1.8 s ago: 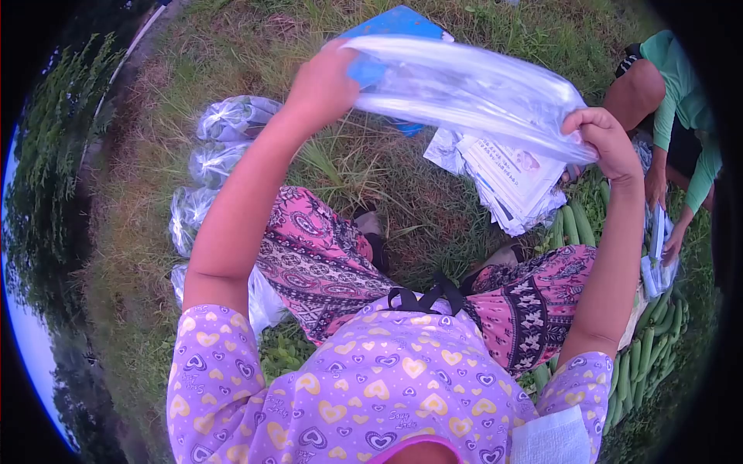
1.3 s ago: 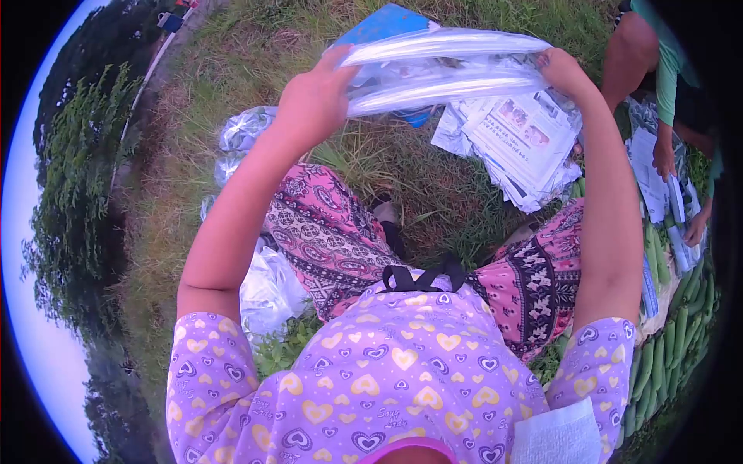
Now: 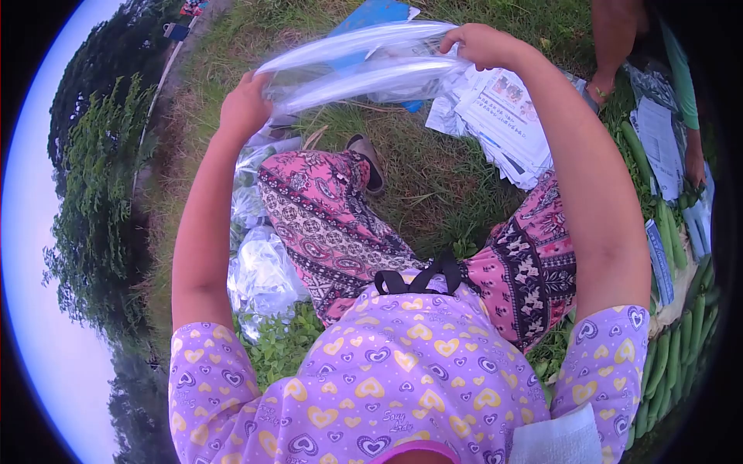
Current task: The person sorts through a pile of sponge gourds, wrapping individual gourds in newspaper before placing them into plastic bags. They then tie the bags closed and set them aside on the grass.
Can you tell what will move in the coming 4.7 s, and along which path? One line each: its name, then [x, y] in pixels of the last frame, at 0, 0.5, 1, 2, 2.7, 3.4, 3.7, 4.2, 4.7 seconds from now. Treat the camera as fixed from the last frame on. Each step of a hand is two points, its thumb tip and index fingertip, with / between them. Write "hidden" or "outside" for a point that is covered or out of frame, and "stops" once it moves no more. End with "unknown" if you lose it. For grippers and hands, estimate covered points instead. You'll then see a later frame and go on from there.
clear plastic bag: [360, 66] [387, 95] [359, 100] [382, 143] [402, 134] stops
pale green sponge gourd: hidden hidden hidden hidden [590, 316] [564, 285] [570, 296] [671, 313] [673, 283]
left hand: [264, 100]/[269, 73] [300, 117]/[318, 97] [290, 139]/[292, 122] [355, 192]/[356, 179] [358, 172]/[361, 161] [457, 149]/[459, 144] [414, 149]/[424, 156] [366, 140]/[380, 151] [370, 139]/[380, 155]
right hand: [473, 52]/[446, 48] [473, 87]/[455, 87] [406, 60]/[399, 57] [447, 130]/[435, 130] unknown

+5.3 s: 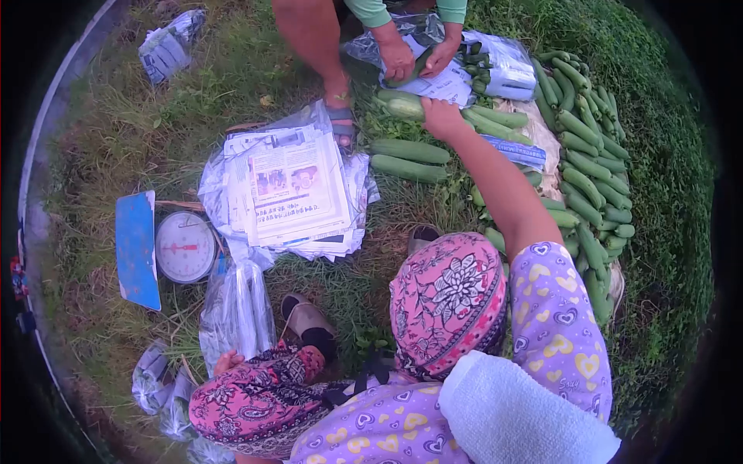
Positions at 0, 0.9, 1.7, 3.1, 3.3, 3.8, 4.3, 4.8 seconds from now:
pale green sponge gourd: [412, 108] [412, 135] [412, 135] [412, 135] [412, 135] [412, 135] hidden hidden
light green sponge gourd: [560, 218] [550, 217] [471, 128] [409, 119] stops
green sponge gourd: [534, 204] [534, 204] [534, 204] [530, 207] [532, 207] [463, 128] [408, 135] [414, 139]
left hand: [222, 355]/[233, 354] [215, 315]/[212, 309] [239, 314]/[233, 306] [236, 312]/[230, 306] [228, 313]/[224, 308] [232, 307]/[227, 302] [227, 303]/[222, 301] [233, 303]/[229, 300]
right hand: [425, 123]/[427, 104] [563, 225]/[564, 212] [473, 124]/[473, 124] [546, 192]/[560, 209] [546, 193]/[564, 203] [473, 112]/[477, 99] [444, 160]/[447, 141] [561, 260]/[555, 248]

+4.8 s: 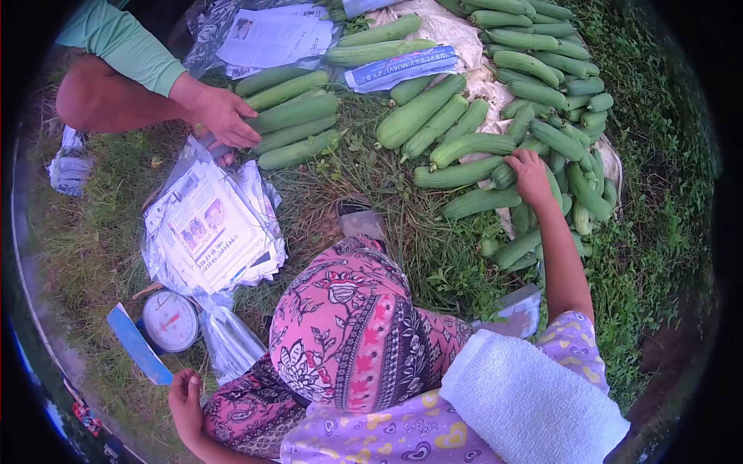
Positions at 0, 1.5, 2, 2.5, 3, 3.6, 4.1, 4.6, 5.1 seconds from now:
green sponge gourd: [517, 166] [286, 138] [293, 133] [293, 133] [293, 133] hidden hidden hidden hidden
long green sponge gourd: [459, 174] [459, 174] [459, 172] [473, 186] [430, 146] [292, 142] stops
curved green sponge gourd: [472, 145] [472, 145] [472, 145] [472, 145] [472, 145] [472, 145] [468, 145] [449, 124] [262, 95]
left hand: [193, 377]/[192, 373] [195, 384]/[193, 380] [197, 391]/[194, 385] [197, 391]/[193, 384] [197, 392]/[190, 384] [196, 390]/[191, 384] [196, 388]/[192, 381] [197, 390]/[191, 382] [193, 378]/[187, 369]
right hand: [523, 173]/[510, 160] [308, 143]/[299, 133] [457, 176]/[452, 168] [474, 207]/[461, 172] [423, 167]/[416, 140] [285, 136]/[288, 138] [447, 154]/[449, 132] [473, 137]/[473, 115] [283, 95]/[277, 74]

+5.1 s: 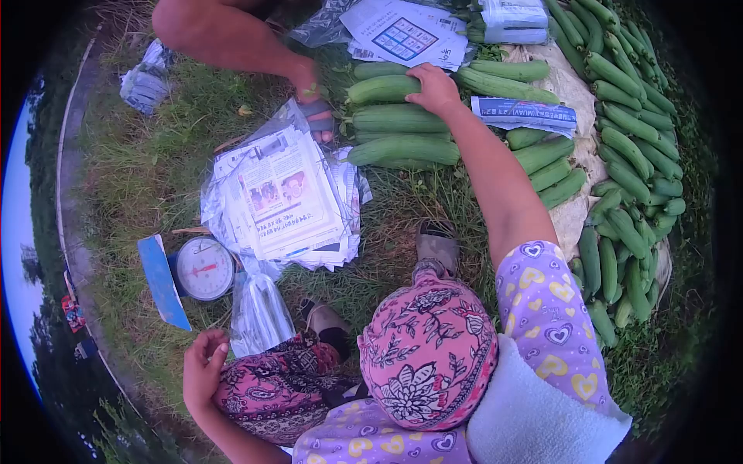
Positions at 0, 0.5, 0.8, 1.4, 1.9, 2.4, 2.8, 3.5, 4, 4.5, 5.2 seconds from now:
curved green sponge gourd: [387, 88] [405, 94] [405, 94] [405, 94] [405, 94] [405, 94] [405, 94] [405, 94] [405, 94] hidden hidden
green sponge gourd: [562, 189] [562, 189] [559, 202] [560, 201] [431, 73] [398, 73] stops
slender light green sponge gourd: [548, 175] [548, 175] [548, 175] [548, 175] [548, 175] [548, 175] [548, 175] [537, 179] [409, 177] [399, 97] [403, 100]
right hand: [409, 97]/[409, 73] [550, 188]/[551, 183] [537, 208]/[537, 216] [563, 207]/[554, 207] [413, 69]/[406, 73] [359, 82]/[360, 82] [555, 175]/[558, 178] [546, 166]/[558, 169] [396, 187]/[373, 175] [397, 104]/[375, 87] [548, 232]/[551, 219]

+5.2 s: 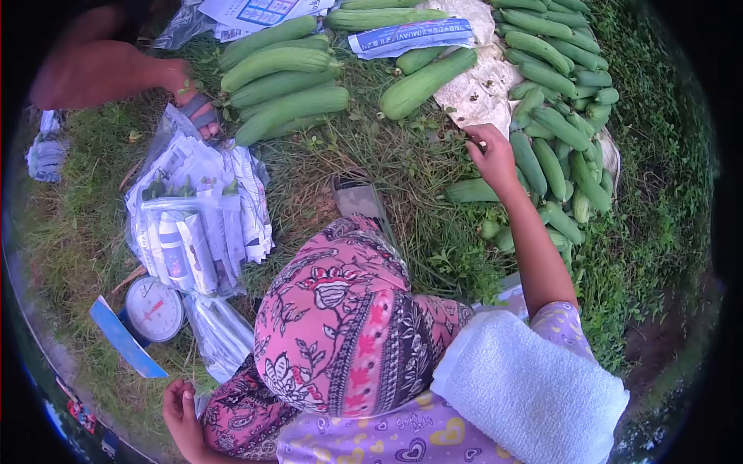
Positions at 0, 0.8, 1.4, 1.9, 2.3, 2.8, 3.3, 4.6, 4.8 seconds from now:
dark green sponge gourd: [476, 190] [504, 180] [446, 118] [437, 119] stops
folded blue and white newspaper: [411, 37] [411, 37] [411, 37] [411, 37] [411, 37] [411, 37] [417, 40] outside outside
left hand: [183, 391]/[180, 381] [192, 387]/[188, 380] [193, 387]/[189, 382] [190, 385]/[185, 379] [189, 384]/[184, 378] [188, 385]/[184, 380] [187, 386]/[181, 381] [172, 370]/[169, 364] [174, 371]/[172, 366]
right hand: [469, 145]/[468, 131] [496, 180]/[488, 167] [462, 127]/[448, 103] [436, 88]/[420, 75] [417, 100]/[397, 70] [413, 49]/[403, 24] [427, 41]/[417, 23] [402, 26]/[399, 3] [407, 27]/[396, 3]

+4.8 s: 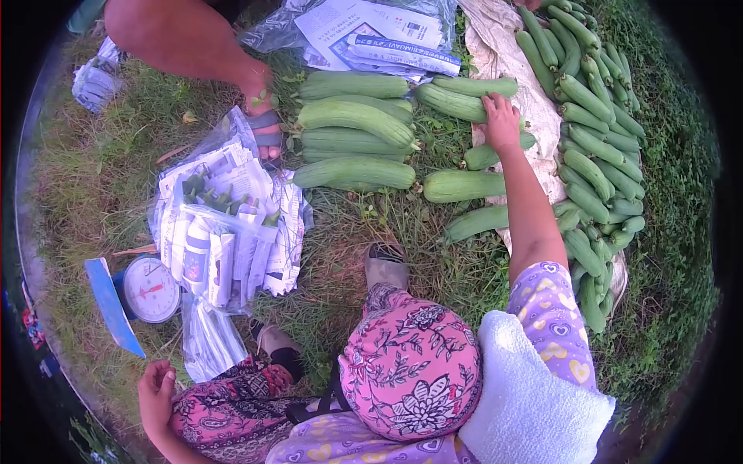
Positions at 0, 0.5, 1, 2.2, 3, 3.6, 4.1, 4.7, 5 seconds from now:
tapered green sponge gourd: [497, 151] [498, 150] [525, 121] [479, 161] [479, 161] [479, 161] hidden hidden hidden
plastic bag of newspaper-wrapped gourds: [217, 249] [217, 249] [217, 249] [217, 249] [217, 249] [217, 249] [217, 249] [206, 247] [186, 287]
left hand: [170, 373]/[166, 366] [170, 374]/[166, 365] [169, 382]/[164, 372] [170, 382]/[167, 374] [172, 380]/[167, 372] [169, 416]/[161, 403] [166, 430]/[159, 417] [171, 367]/[173, 356] [202, 354]/[207, 344]
right hand: [486, 124]/[485, 96] [503, 158]/[490, 143] [513, 134]/[529, 121] [467, 224]/[467, 217] [469, 247]/[469, 237] [497, 253]/[491, 238] [124, 277]/[116, 245] [185, 233]/[199, 228] [160, 262]/[171, 277]

